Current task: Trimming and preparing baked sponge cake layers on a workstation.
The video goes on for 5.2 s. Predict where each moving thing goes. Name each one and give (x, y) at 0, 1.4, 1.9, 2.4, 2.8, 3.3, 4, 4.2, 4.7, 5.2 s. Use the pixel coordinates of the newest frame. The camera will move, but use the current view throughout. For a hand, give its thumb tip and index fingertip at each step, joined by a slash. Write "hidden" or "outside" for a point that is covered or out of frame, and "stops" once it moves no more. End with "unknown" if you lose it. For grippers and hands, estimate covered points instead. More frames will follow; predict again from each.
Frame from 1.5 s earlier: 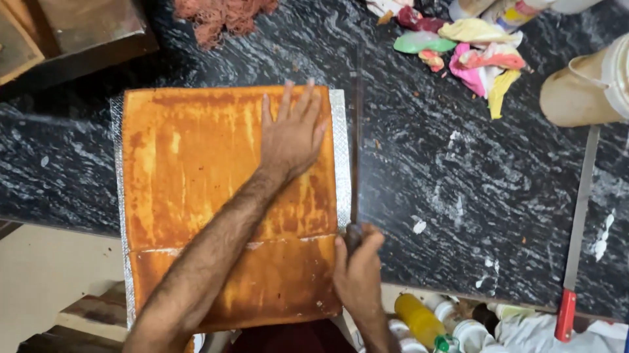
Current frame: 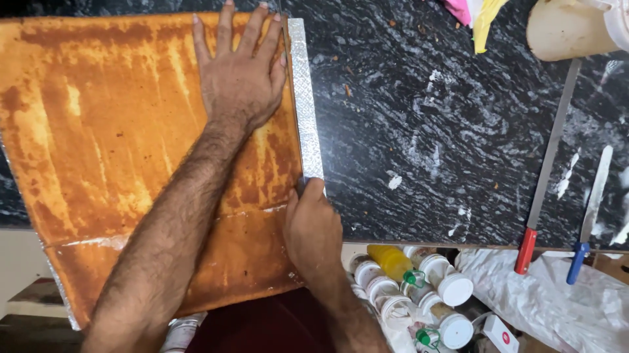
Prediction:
sponge cake on silver foil board: (162, 167) (162, 167) (162, 167) (162, 167) (162, 167) (162, 167) (162, 167) (162, 167) (191, 181) (196, 173)
long black-handled knife: (295, 123) (306, 188) (302, 206) (306, 240) (305, 242) (302, 213) (337, 178) (383, 187) (377, 199) (365, 173)
cake crust trimmings: hidden hidden hidden hidden hidden (317, 202) (384, 125) (378, 123) (429, 149) (429, 149)
left hand: (282, 56)/(275, 13) (300, 192)/(296, 158) (298, 223)/(294, 191) (297, 230)/(294, 202) (299, 233)/(295, 206) (299, 243)/(295, 210) (76, 112)/(20, 81) outside/(21, 209) (70, 276)/(98, 268) unknown
right hand: (291, 185)/(309, 185) (303, 253)/(319, 248) (303, 274)/(318, 266) (307, 309)/(320, 300) (305, 313)/(318, 305) (310, 281)/(324, 276) (331, 227)/(336, 219) (352, 251)/(353, 255) (368, 248)/(369, 248) (361, 227)/(367, 231)

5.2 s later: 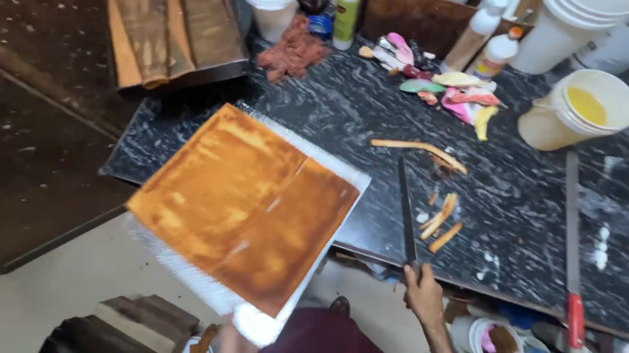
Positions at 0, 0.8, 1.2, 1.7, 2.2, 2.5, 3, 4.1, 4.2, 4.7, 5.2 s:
sponge cake on silver foil board: (285, 219) (298, 198) (281, 199) stops
long black-handled knife: (408, 224) (423, 228) (386, 193) (385, 190) (387, 199) (386, 198) (388, 209) (383, 240) (384, 245) (380, 252) (392, 211)
right hand: (406, 268)/(412, 278) (413, 276)/(422, 280) (378, 235)/(392, 236) (377, 230)/(388, 234) (377, 234)/(390, 237) (378, 231)/(390, 236) (379, 255)/(392, 257) (371, 300)/(383, 301) (372, 303)/(383, 302) (369, 317)/(378, 316) (390, 255)/(394, 258)

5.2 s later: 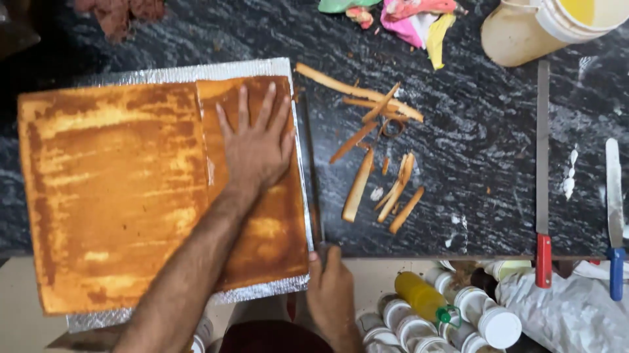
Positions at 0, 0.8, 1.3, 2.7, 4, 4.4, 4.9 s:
sponge cake on silver foil board: (165, 191) (165, 191) (165, 191) (165, 191) (198, 182) (223, 181) (162, 233)
long black-handled knife: (313, 186) (307, 177) (306, 169) (318, 218) (347, 180) (347, 180) (353, 189)
left hand: (293, 132)/(286, 98) (292, 104)/(290, 76) (293, 105)/(289, 77) (287, 202)/(282, 168) (55, 256)/(44, 239) (105, 259)/(143, 251) (128, 336)/(160, 310)
right hand: (316, 249)/(323, 247) (302, 236)/(316, 230) (303, 229)/(315, 229) (324, 279)/(331, 274) (265, 172)/(288, 133) (217, 153)/(243, 106) (342, 264)/(371, 245)

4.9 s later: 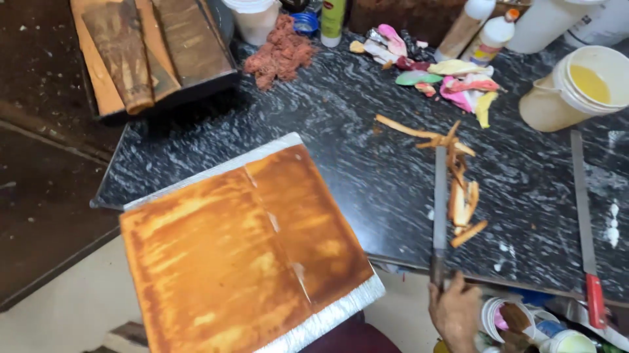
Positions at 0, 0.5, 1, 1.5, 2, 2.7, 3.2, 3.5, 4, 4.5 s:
sponge cake on silver foil board: (246, 260) (293, 204) (326, 199) (320, 195) stops
long black-handled knife: (440, 218) (453, 246) (432, 202) (401, 178) (399, 180) (401, 189) (403, 201) (403, 207) (406, 232) (406, 240)
left hand: (222, 338)/(246, 322) (309, 311)/(342, 294) (392, 184)/(390, 167) (394, 138)/(392, 122) (391, 143)/(389, 125) (398, 185)/(395, 163) (400, 201)/(398, 178) (398, 217)/(398, 193) (400, 243)/(402, 216) (401, 244)/(402, 219)
right hand: (432, 285)/(461, 268) (466, 307)/(476, 304) (421, 258)/(433, 259) (398, 221)/(409, 225) (397, 220)/(407, 225) (397, 230)/(409, 235) (399, 242)/(410, 248) (399, 255)/(411, 259) (402, 283)/(413, 285) (401, 293)/(412, 295)

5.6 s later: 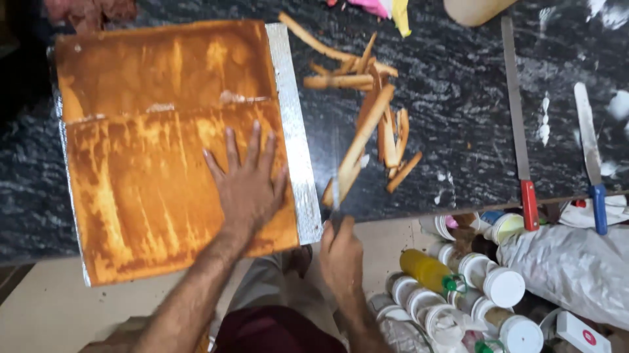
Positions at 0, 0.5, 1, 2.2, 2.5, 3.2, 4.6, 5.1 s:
sponge cake on silver foil board: (182, 149) (182, 149) (182, 149) (126, 228) (81, 193) (130, 154) (139, 159) (139, 159)
long black-handled knife: (336, 172) (309, 140) (287, 145) (306, 198) (319, 193) (280, 136) (275, 150) (275, 163)
cake crust trimmings: (371, 123) (374, 136) stops
left hand: (285, 167)/(273, 132) (271, 79)/(255, 41) (52, 277)/(39, 270) (94, 333)/(124, 316) (142, 288)/(174, 263) (267, 98)/(263, 63) (263, 109)/(258, 78) (271, 190)/(267, 159)
right hand: (325, 224)/(336, 224) (311, 202)/(322, 197) (298, 202)/(309, 197) (322, 252)/(323, 252) (325, 252)/(332, 253) (274, 197)/(291, 203) (270, 216)/(288, 216) (270, 228)/(288, 228)

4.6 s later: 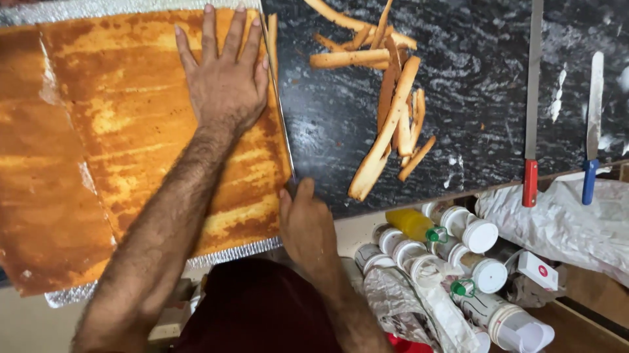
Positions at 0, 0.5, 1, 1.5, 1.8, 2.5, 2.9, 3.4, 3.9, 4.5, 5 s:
sponge cake on silver foil board: (138, 142) (138, 142) (138, 142) (138, 142) (138, 142) (138, 142) (138, 142) (138, 142) (138, 142) (138, 142) (124, 134)
long black-handled knife: (281, 118) (282, 133) (284, 163) (281, 165) (279, 175) (303, 125) (272, 89) (275, 99) (281, 142) (358, 131) (335, 150)
cake crust trimmings: (393, 98) (393, 98) (393, 98) (393, 98) (393, 98) (393, 98) (393, 98) (393, 98) (393, 98) (389, 106) (358, 105)
left hand: (264, 69)/(256, 29) (279, 163)/(272, 128) (276, 163)/(269, 129) (275, 168)/(271, 135) (275, 171)/(270, 136) (254, 56)/(243, 8) (257, 21)/outside (258, 19)/outside (260, 12)/outside (260, 177)/(228, 127) outside
right hand: (281, 190)/(299, 188) (281, 203)/(300, 201) (284, 233)/(302, 228) (280, 239)/(296, 235) (282, 248)/(297, 246) (296, 200)/(309, 197) (272, 152)/(288, 154) (272, 149)/(288, 154) (287, 205)/(301, 199) (338, 182)/(365, 170) (265, 155)/(281, 123)

